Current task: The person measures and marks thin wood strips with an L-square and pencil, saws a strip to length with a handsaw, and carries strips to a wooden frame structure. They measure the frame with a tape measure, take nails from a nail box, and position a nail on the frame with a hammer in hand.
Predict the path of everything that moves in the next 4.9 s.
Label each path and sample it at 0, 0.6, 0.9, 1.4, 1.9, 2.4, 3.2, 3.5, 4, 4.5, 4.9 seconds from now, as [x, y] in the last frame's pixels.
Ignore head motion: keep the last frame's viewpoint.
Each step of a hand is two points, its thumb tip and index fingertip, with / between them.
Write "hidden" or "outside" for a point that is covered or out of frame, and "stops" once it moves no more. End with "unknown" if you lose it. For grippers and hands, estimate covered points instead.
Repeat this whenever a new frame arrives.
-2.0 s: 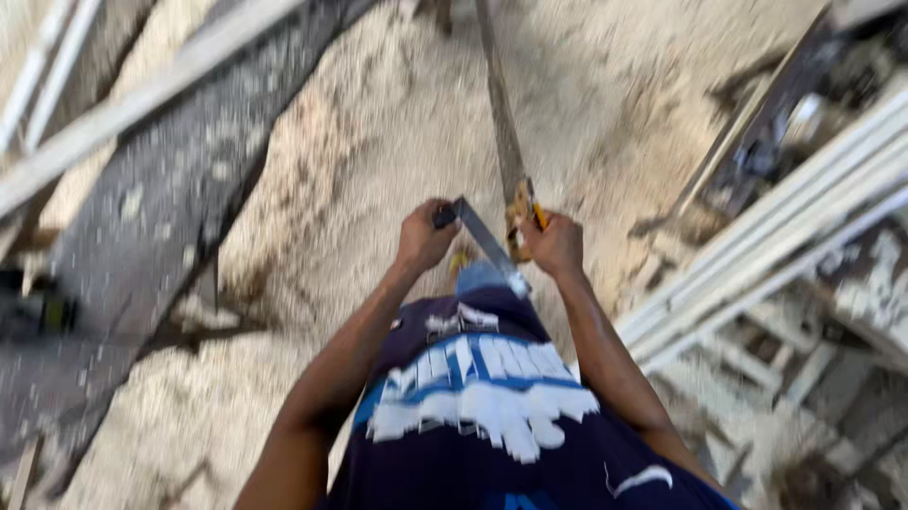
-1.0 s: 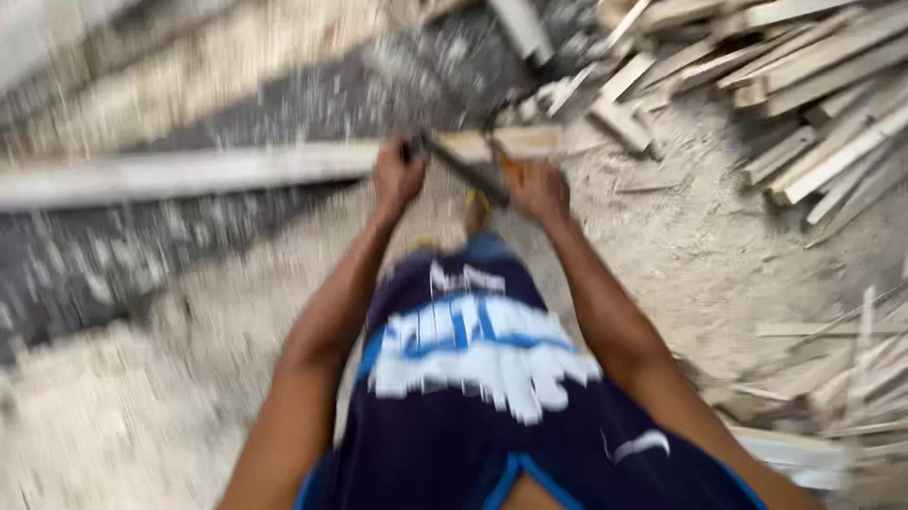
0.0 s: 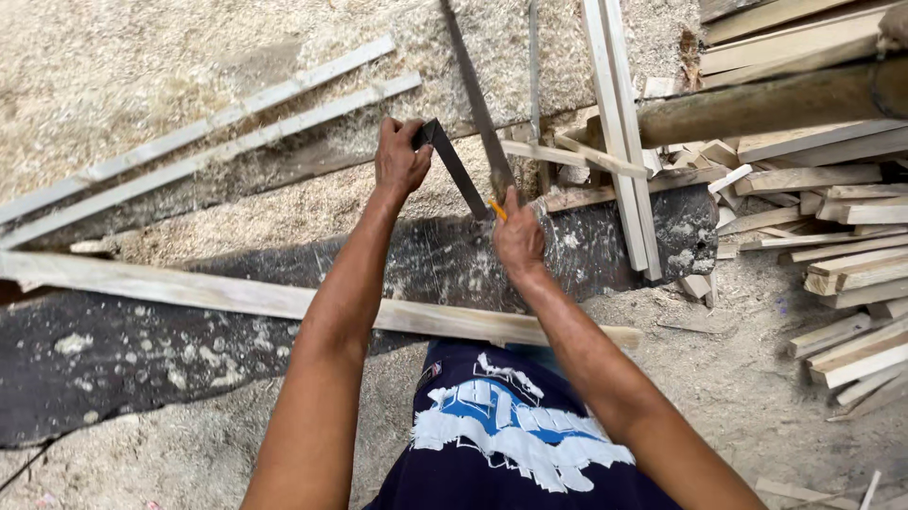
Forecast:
metal L-square: [451, 163] [445, 132] [432, 123] [432, 123] [436, 159] [592, 341] [621, 363] [619, 359] [622, 365] [628, 366] [579, 281]
handsaw with wooden handle: [480, 113] [467, 125] [448, 161] stops
yellow pencil: [498, 208] [480, 202] [515, 237] [579, 316] [584, 322] [692, 401] [667, 385] [663, 383] [662, 386] [662, 393] [646, 319]
long pale wood strip: [291, 302] [291, 302] [291, 302] [363, 315] [370, 312] [406, 293] stops
left hand: [432, 140]/[423, 114] [423, 99]/[404, 56] [471, 164]/[456, 136] [397, 134]/[411, 78] [389, 134]/[434, 120] [584, 322]/[606, 307] [620, 386]/[648, 317] [609, 377]/[645, 316] [615, 357]/[651, 322] [612, 359]/[650, 316] [540, 267]/[521, 240]
right hand: [496, 213]/[512, 177] [468, 206]/[494, 165] [505, 243]/[516, 218] [573, 337]/[584, 303] [572, 350]/[588, 306] [692, 379]/[679, 370] [654, 370]/[662, 347] [651, 368]/[655, 343] [648, 370]/[652, 348] [651, 382]/[646, 369] [629, 323]/[637, 321]

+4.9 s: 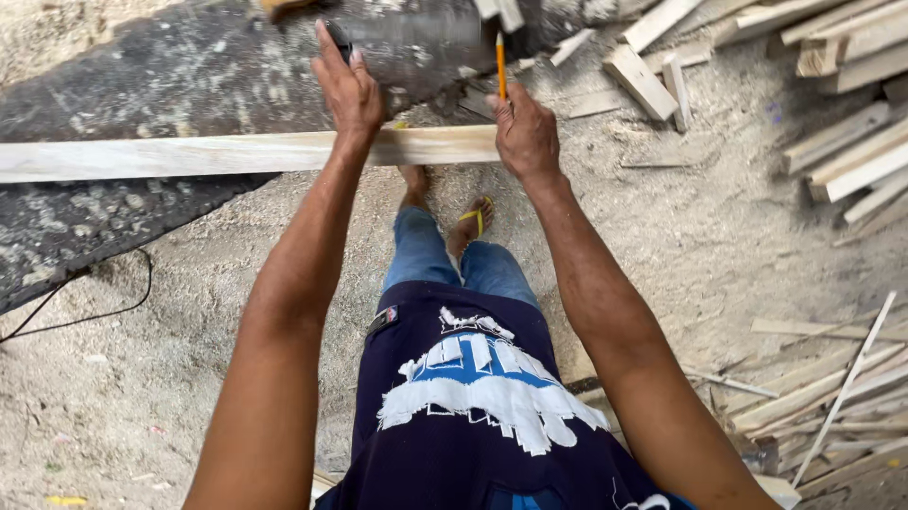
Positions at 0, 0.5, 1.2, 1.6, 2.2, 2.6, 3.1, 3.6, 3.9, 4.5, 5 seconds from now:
metal L-square: [397, 28] outside outside stops
handsaw with wooden handle: [288, 7] [288, 7] outside [348, 9] [588, 154] [644, 106] [585, 91] [590, 82] [585, 81] [579, 93] [581, 113]
yellow pencil: [501, 67] outside [419, 2] stops
long pale wood strip: [255, 153] [255, 153] [255, 153] [241, 174] [341, 110] [356, 84] [341, 96] [355, 91] [356, 91] [360, 88] [346, 92]
left hand: [356, 29]/outside [379, 28]/outside [376, 49]/[313, 23] [481, 140]/[471, 100] [546, 123]/[549, 63] [582, 81]/[587, 2] [584, 87]/[585, 21] [629, 48]/[606, 26] [630, 15]/[601, 25] [624, 18]/[600, 25] [619, 26]/[592, 36]
right hand: [482, 82]/[499, 81] outside outside [295, 21]/outside [674, 259]/[679, 246] [726, 173]/[719, 187] [680, 134]/[683, 108] [683, 131]/[681, 103] [675, 133]/[673, 104] [668, 144]/[666, 112] [672, 188]/[673, 158]

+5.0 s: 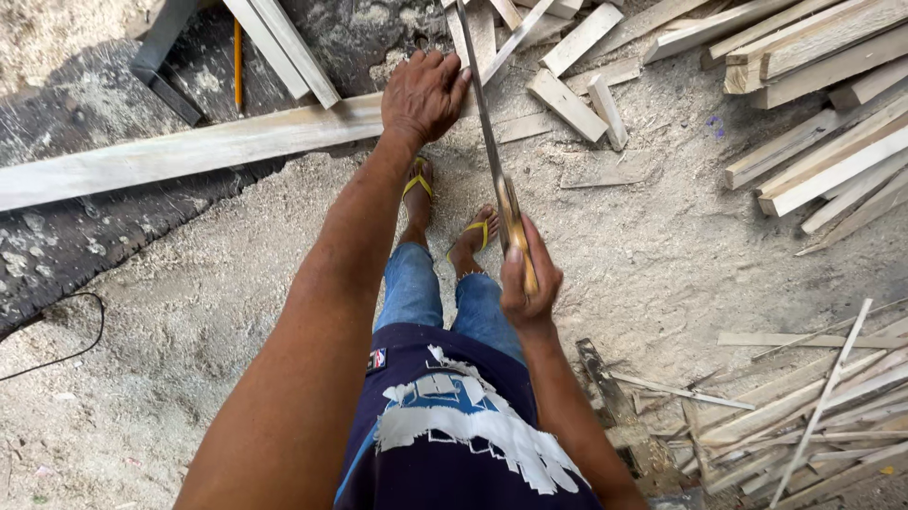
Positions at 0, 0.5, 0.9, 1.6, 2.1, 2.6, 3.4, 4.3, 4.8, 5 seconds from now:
handsaw with wooden handle: [490, 142] [487, 145] [489, 153] [478, 94] [475, 81] [471, 72] [487, 167] [484, 164] [485, 164] [467, 72]
long pale wood strip: [234, 142] [226, 144] [231, 143] [229, 145] [231, 144] [226, 145] [222, 149] [203, 150] [186, 150] [195, 152]
right hand: [517, 247]/[522, 212] [518, 266]/[527, 226] [521, 289]/[530, 250] [494, 165]/[501, 131] [486, 148]/[496, 114] [483, 150]/[499, 105] [511, 280]/[529, 243] [507, 293]/[524, 251] [507, 297]/[526, 251] [482, 170]/[494, 123]

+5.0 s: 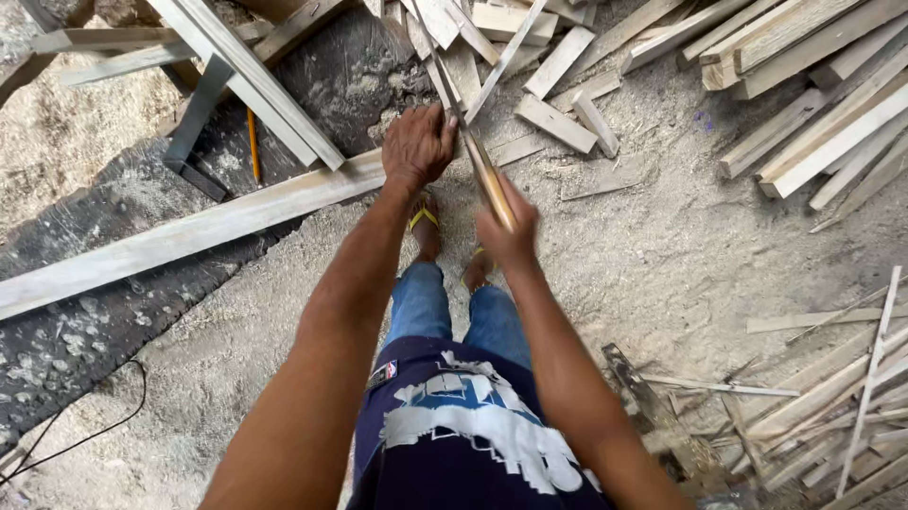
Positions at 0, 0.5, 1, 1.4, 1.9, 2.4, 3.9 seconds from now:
handsaw with wooden handle: [458, 116] [457, 112] [452, 109] [473, 167] [467, 148] [456, 124] [455, 136]
right hand: [484, 200]/[489, 157] [478, 196]/[488, 154] [472, 190]/[469, 162] [500, 248]/[506, 204] [491, 228]/[498, 185] [480, 213]/[489, 165] [478, 212]/[484, 176]

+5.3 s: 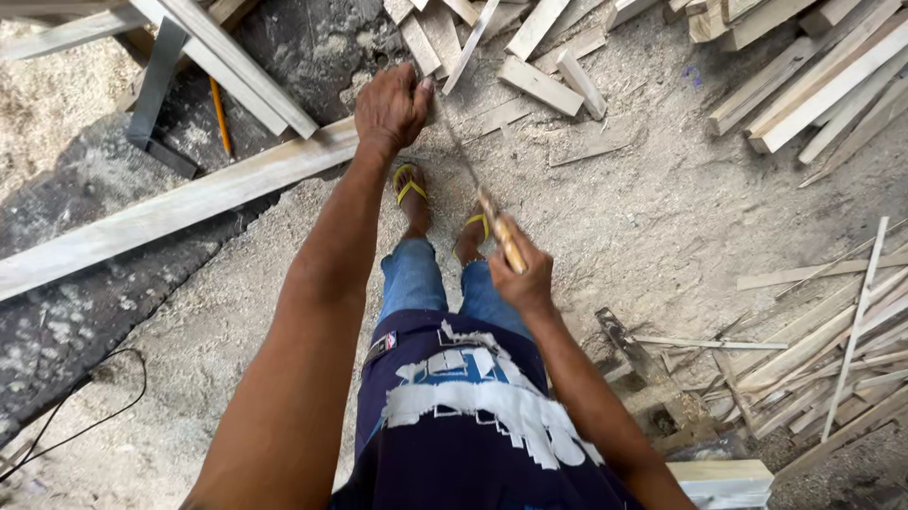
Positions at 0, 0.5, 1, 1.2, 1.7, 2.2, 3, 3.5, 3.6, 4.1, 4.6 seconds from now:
metal L-square: [156, 82] [156, 82] [156, 82] [156, 82] [156, 82] [156, 82] [156, 82] [156, 82] [156, 82] [156, 82] [138, 78]
handsaw with wooden handle: [468, 167] [495, 117] [533, 234] [544, 270] [438, 284] [377, 213] [26, 133] [35, 86] [7, 78] [15, 91] [15, 91]
yellow pencil: [220, 116] [220, 116] [220, 116] [220, 116] [220, 116] [220, 116] [220, 116] [257, 98] [265, 102] [259, 135] [237, 158]
long pale wood strip: [213, 191] [48, 258] [48, 258] [48, 258] [48, 258] [48, 258] [48, 258] [48, 258] [48, 258] [48, 258] [76, 255]
left hand: [430, 78]/[411, 91] [337, 72]/outside unknown
right hand: [496, 254]/[505, 216] [516, 208]/[533, 159] [517, 242]/[525, 217] [512, 263]/[524, 243] [464, 318]/[463, 284] [417, 272]/[416, 237] [191, 195]/[151, 134] [254, 121]/[274, 104] [256, 122]/[279, 110] [257, 164]/[264, 150] [264, 203]/[248, 153]

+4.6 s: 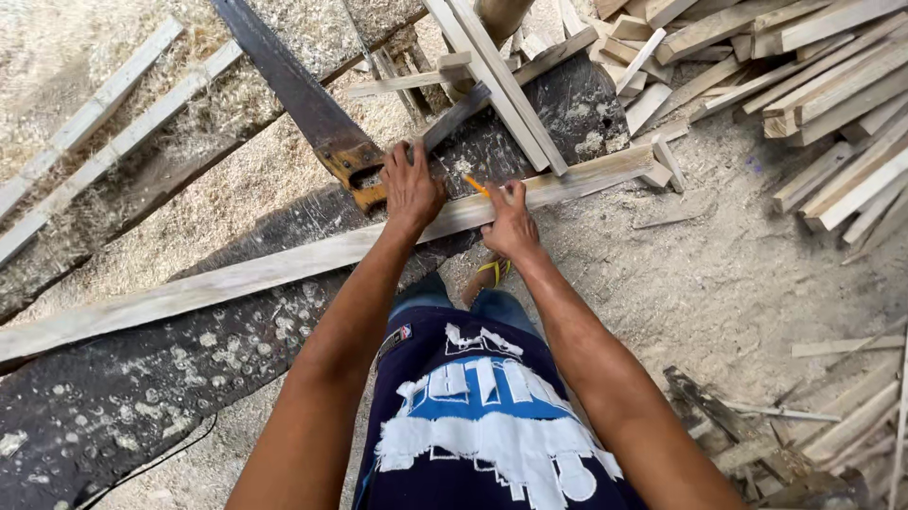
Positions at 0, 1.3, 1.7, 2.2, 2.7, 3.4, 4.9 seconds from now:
metal L-square: [454, 116] [436, 167] [436, 167] [436, 167] [436, 167] hidden hidden
yellow pencil: [478, 186] [532, 296] [667, 279] [745, 252] [526, 447] outside outside
long pale wood strip: [333, 252] [426, 332] [560, 329] [639, 365] [491, 473] outside outside
left hand: [434, 179]/[418, 134] [409, 343]/[403, 316] [512, 337]/[514, 313] [616, 376]/[608, 358] outside outside outside
right hand: [486, 224]/[487, 182] [563, 335]/[558, 298] [685, 323]/[693, 287] [799, 288]/[774, 255] [596, 449]/[554, 436] outside outside

